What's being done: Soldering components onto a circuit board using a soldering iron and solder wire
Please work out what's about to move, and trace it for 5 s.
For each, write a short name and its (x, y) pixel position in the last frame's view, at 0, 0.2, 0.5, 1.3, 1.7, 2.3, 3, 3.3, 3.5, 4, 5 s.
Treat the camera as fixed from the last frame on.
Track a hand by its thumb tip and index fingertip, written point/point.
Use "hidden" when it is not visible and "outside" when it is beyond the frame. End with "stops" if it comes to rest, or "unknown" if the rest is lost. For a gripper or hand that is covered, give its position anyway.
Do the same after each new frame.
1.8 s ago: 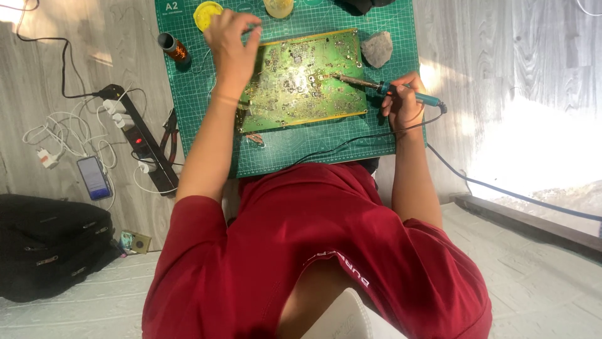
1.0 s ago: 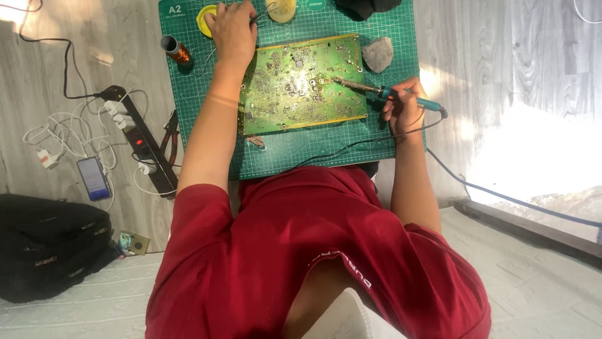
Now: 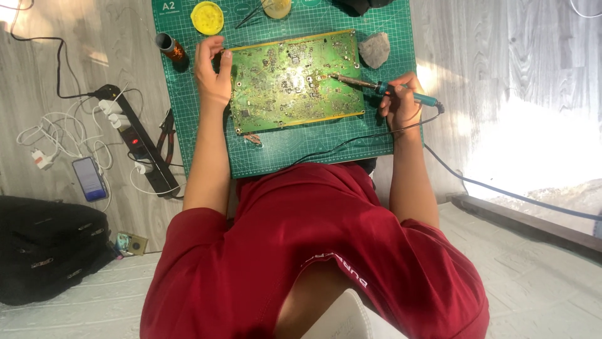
left hand: (228, 52)/(223, 40) (230, 51)/(227, 42) (231, 51)/(228, 42) (231, 53)/(228, 41) (226, 50)/(226, 41) (228, 51)/(228, 43) (230, 52)/(230, 49) stops

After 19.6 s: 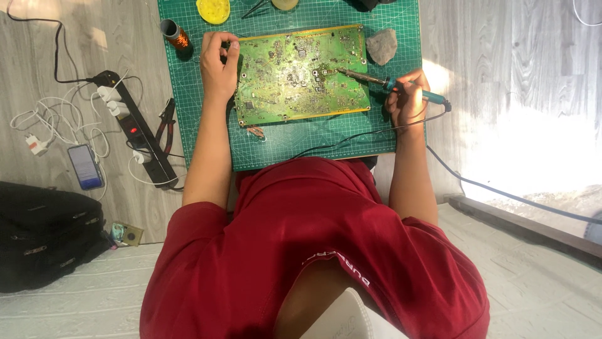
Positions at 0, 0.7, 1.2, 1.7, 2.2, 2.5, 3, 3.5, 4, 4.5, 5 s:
teal-handled soldering iron: (389, 84) (392, 83) (388, 85) (389, 84) (391, 85) (391, 85) (388, 85) (389, 85) (389, 84) (377, 82) (378, 82)
right hand: (409, 84)/(406, 83) (411, 83)/(408, 81) (408, 84)/(405, 82) (410, 83)/(406, 82) (411, 85)/(408, 83) (411, 84)/(407, 83) (409, 85)/(406, 82) (409, 85)/(406, 83) (409, 85)/(406, 83) (397, 80)/(392, 78) (398, 79)/(394, 78)

